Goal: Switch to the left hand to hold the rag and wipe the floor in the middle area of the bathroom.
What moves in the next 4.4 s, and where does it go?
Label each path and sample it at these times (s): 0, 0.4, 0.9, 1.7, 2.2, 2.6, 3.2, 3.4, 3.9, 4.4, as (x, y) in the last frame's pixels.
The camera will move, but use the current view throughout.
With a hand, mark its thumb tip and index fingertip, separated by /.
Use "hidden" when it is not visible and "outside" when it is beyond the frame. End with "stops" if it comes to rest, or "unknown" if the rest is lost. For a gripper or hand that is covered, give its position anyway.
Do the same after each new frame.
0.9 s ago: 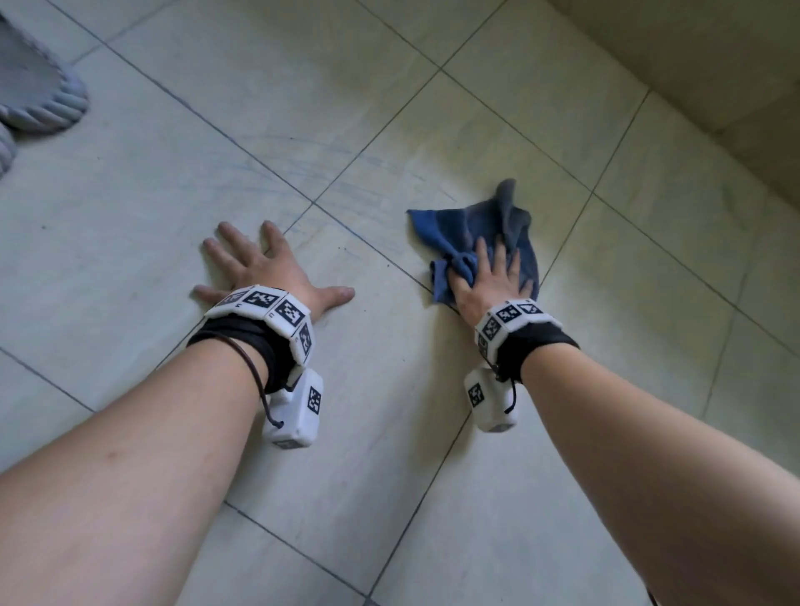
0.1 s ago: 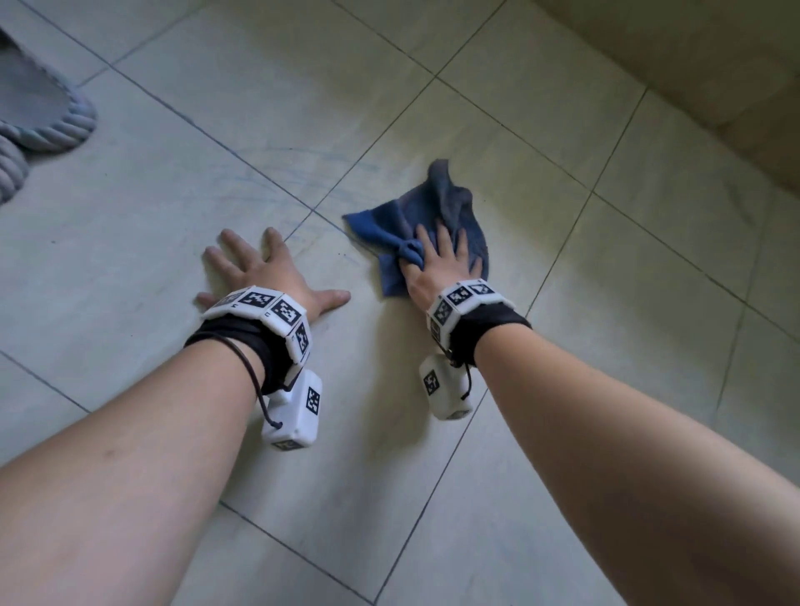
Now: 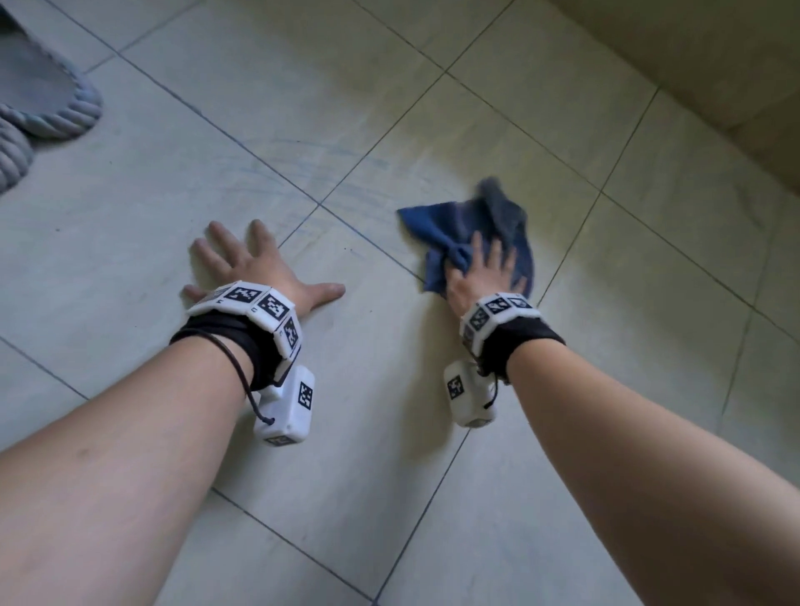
blue cleaning rag: (470, 232) (476, 172) (468, 230) (394, 185) (332, 194) (243, 165) (232, 187) (310, 212) (408, 274) (286, 206)
left hand: (342, 293)/(254, 223) (336, 285)/(237, 219) (328, 291)/(239, 220) (250, 299)/(159, 232) (251, 298)/(157, 226) (249, 297)/(155, 224) (251, 296)/(162, 226) (247, 298)/(154, 224) (213, 342)/(133, 271) (177, 348)/(79, 267)
right hand: (449, 261)/(473, 234) (435, 190)/(465, 172) (438, 264)/(462, 233) (335, 217)/(394, 184) (303, 239)/(334, 192) (225, 212)/(238, 170) (222, 240)/(226, 197) (300, 259)/(303, 221) (368, 313)/(398, 276) (229, 245)/(287, 200)

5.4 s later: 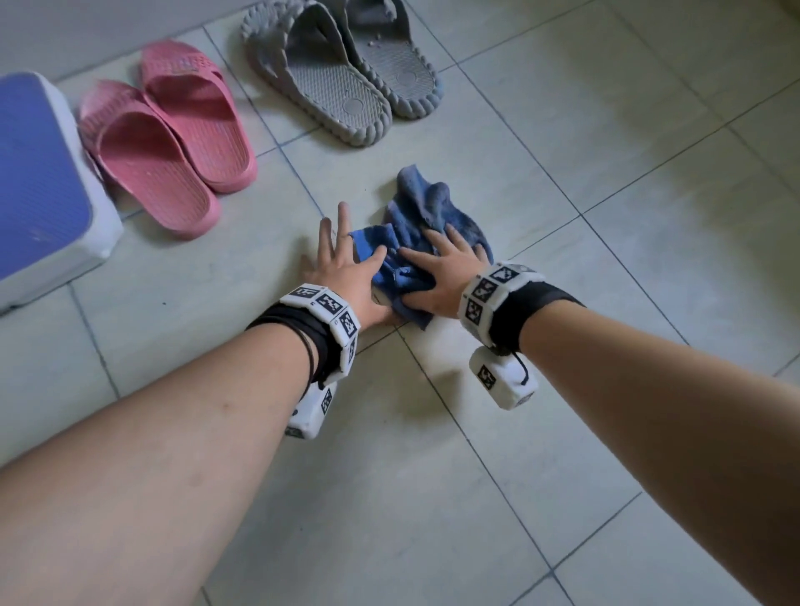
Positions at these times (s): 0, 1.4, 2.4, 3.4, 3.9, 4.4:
blue cleaning rag: (420, 232) (573, 317) (796, 168) hidden hidden hidden
left hand: (405, 310)/(386, 240) (456, 301)/(436, 265) (712, 46)/(616, 49) unknown
right hand: (400, 290)/(397, 243) (582, 343)/(588, 303) outside unknown

